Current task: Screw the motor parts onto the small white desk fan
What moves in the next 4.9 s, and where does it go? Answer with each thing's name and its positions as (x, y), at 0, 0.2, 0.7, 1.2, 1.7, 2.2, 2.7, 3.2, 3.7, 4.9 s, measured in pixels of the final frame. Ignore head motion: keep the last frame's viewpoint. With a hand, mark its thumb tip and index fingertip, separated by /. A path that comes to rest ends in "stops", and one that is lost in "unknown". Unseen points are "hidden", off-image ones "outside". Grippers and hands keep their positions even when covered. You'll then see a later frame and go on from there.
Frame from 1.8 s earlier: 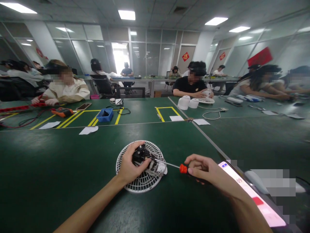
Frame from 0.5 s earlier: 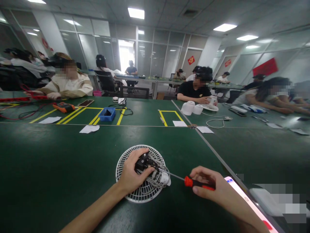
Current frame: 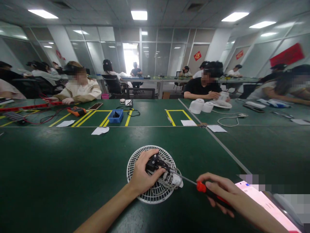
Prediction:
right hand: (199, 179)/(194, 183) (200, 184)/(197, 181) (199, 182)/(194, 186) (202, 182)/(199, 181) (200, 177)/(194, 183) (202, 177)/(197, 180) (201, 179)/(199, 179) (202, 187)/(203, 181) (201, 177)/(194, 182) (203, 184)/(196, 173)

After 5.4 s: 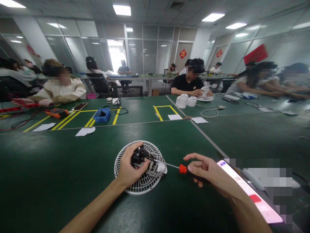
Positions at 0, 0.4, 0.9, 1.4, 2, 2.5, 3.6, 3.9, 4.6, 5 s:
right hand: (185, 166)/(183, 160) (186, 175)/(185, 164) (185, 159)/(180, 167) (186, 168)/(186, 163) (185, 164)/(180, 166) (184, 165)/(181, 163) (187, 160)/(182, 162) (187, 163)/(184, 162) (184, 174)/(183, 162) (184, 166)/(185, 164)

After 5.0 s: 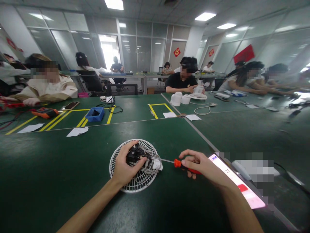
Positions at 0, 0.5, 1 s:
red and black screwdriver: (177, 163) (177, 146) (180, 145)
right hand: (179, 162)/(179, 160) (184, 155)/(185, 143) (189, 146)/(204, 134)

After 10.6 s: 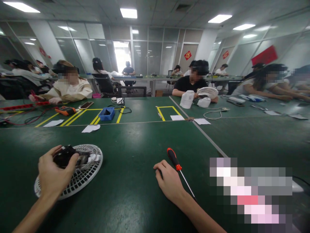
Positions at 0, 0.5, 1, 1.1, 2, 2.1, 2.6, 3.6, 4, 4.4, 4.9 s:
white fan grille with black motor: (70, 170) (123, 160) (138, 162) (137, 161) (142, 161) stops
left hand: (81, 153)/(66, 145) (127, 150)/(120, 137) (138, 157)/(133, 140) (138, 159)/(133, 141) (145, 167)/(137, 148) (146, 167)/(137, 148) (142, 166)/(136, 150) (146, 179)/(148, 179) (145, 179)/(149, 180) (145, 181)/(148, 182) (145, 181)/(149, 182)
right hand: (159, 170)/(153, 170) (161, 173)/(155, 174) (160, 182)/(152, 182) (160, 183)/(152, 183) (156, 188)/(151, 188) (155, 188)/(151, 188) (156, 187)/(151, 188) (154, 181)/(150, 181) (153, 183)/(148, 182) stops

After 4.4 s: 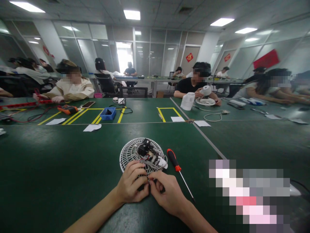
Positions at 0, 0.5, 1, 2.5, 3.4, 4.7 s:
red and black screwdriver: (178, 168) (178, 168) (178, 168) (177, 167) (174, 175) (171, 161)
left hand: (145, 180)/(148, 182) (145, 180)/(149, 182) (146, 181)/(149, 183) (147, 177)/(148, 179) (146, 176)/(148, 178) (140, 170)/(140, 167)
right hand: (152, 182)/(147, 182) (152, 183)/(147, 182) (153, 184)/(149, 185) (170, 159)/(174, 147) (178, 157)/(177, 148) (187, 153)/(188, 151)

